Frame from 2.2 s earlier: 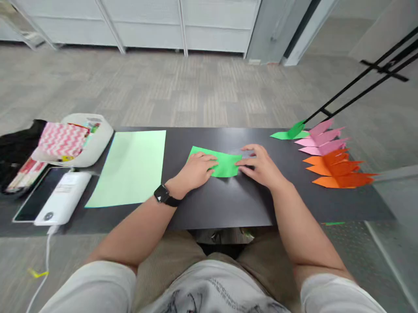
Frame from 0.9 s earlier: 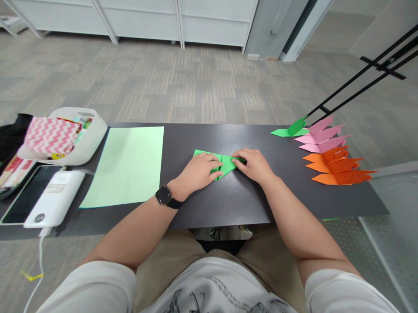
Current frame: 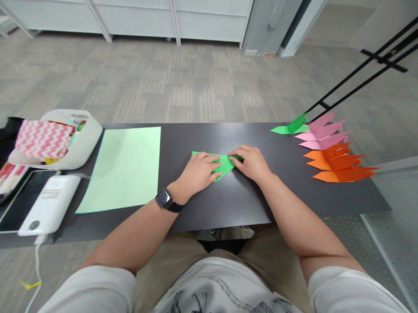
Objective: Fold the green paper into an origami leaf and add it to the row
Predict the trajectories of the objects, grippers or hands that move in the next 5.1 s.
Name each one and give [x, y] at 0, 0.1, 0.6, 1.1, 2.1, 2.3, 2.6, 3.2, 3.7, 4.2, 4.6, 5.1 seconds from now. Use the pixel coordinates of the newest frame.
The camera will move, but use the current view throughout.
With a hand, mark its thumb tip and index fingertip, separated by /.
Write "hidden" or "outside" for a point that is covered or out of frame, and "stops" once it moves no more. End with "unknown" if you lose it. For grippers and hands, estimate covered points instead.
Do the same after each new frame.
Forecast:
left hand: [221, 174]/[221, 168] [221, 175]/[222, 169] [219, 175]/[223, 168] [215, 178]/[224, 167] [220, 177]/[223, 167] [220, 178]/[223, 166] [219, 172]/[220, 160] [219, 171]/[219, 160] [218, 172]/[219, 162] stops
right hand: [231, 158]/[229, 158] [232, 158]/[229, 158] [231, 158]/[229, 158] [231, 158]/[229, 158] [231, 159]/[229, 158] [231, 158]/[229, 157] [238, 154]/[234, 154] [229, 172]/[223, 172] stops

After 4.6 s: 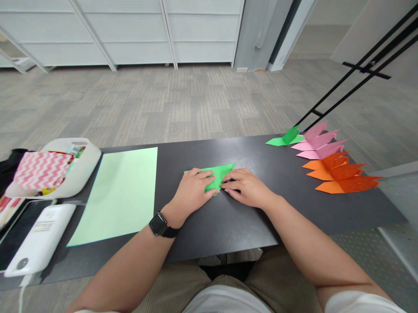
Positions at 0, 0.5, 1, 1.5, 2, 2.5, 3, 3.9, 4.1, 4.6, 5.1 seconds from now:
left hand: [216, 191]/[216, 180] [216, 191]/[216, 181] [216, 192]/[215, 181] [217, 191]/[219, 177] [220, 193]/[229, 182] [219, 202]/[222, 194] [215, 187]/[219, 180] [219, 192]/[217, 179] [219, 192]/[217, 178] [219, 191]/[217, 178] [213, 185]/[213, 182]
right hand: [226, 190]/[221, 190] [226, 192]/[219, 192] [238, 170]/[234, 169] [234, 177]/[228, 176] [234, 177]/[229, 177] [234, 177]/[229, 177] [233, 177]/[229, 177] [226, 191]/[221, 191] [234, 176]/[229, 175] [237, 173]/[229, 169] [233, 176]/[225, 173]

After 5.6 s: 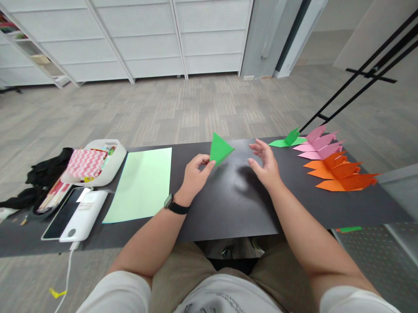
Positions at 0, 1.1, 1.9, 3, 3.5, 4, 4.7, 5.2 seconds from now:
bright green folded paper: [219, 149] [223, 164] [222, 173] stops
left hand: [214, 162]/[212, 164] [221, 178]/[222, 176] [220, 181]/[223, 176] [224, 184]/[227, 179] [225, 184]/[227, 178] stops
right hand: [248, 161]/[255, 141] [249, 165]/[247, 151] [241, 175]/[238, 176] [233, 170]/[231, 169] stops

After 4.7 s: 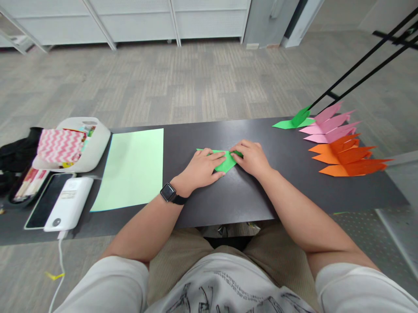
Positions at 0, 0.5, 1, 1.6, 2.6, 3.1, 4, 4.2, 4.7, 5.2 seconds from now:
right hand: [233, 154]/[230, 153] [233, 154]/[230, 153] [238, 151]/[234, 149] [231, 171]/[226, 173] [253, 148]/[250, 147] [250, 148]/[245, 148] [244, 155]/[238, 153] [246, 154]/[239, 153] [248, 151]/[242, 150] [241, 157]/[234, 155]

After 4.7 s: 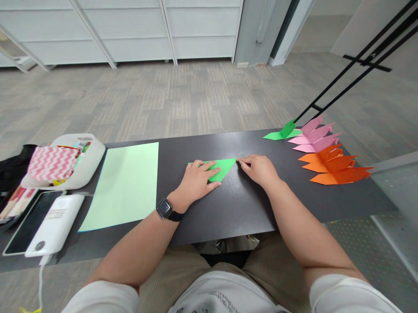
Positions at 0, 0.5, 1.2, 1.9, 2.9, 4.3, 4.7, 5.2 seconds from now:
bright green folded paper: [219, 169] [218, 168] [218, 169] [220, 169] [216, 171] [211, 153] [210, 147] [209, 144]
left hand: [220, 183]/[220, 170] [220, 183]/[222, 171] [222, 181]/[225, 172] [220, 181]/[220, 169] [213, 173]/[207, 165] [202, 156]/[193, 144] [203, 157]/[197, 145] [210, 162]/[206, 155]
right hand: [241, 162]/[236, 161] [234, 169]/[228, 166] [235, 165]/[230, 161] [233, 162]/[236, 156] [229, 166]/[227, 162] [219, 154]/[216, 142] [216, 154]/[215, 149] [212, 160]/[211, 153]

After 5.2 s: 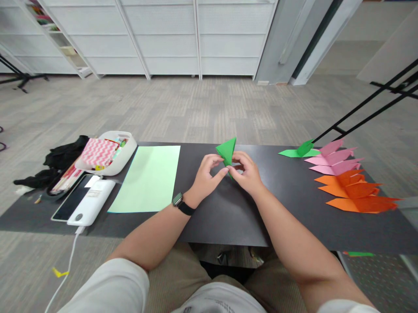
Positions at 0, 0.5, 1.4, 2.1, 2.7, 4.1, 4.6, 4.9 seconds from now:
bright green folded paper: [227, 153] [221, 159] [225, 164] [231, 160] [221, 171] [230, 183] stops
left hand: [226, 169]/[223, 162] [223, 166]/[223, 165] [221, 166]/[221, 169] [215, 163]/[214, 166] [218, 171]/[220, 159] [221, 180]/[229, 173] [226, 181]/[230, 178] [224, 181]/[227, 175]
right hand: [228, 167]/[228, 161] [224, 171]/[225, 161] [230, 167]/[227, 157] [241, 165]/[234, 152] [229, 170]/[223, 158] [232, 183]/[227, 177] [232, 180]/[227, 174] [232, 180]/[226, 172]

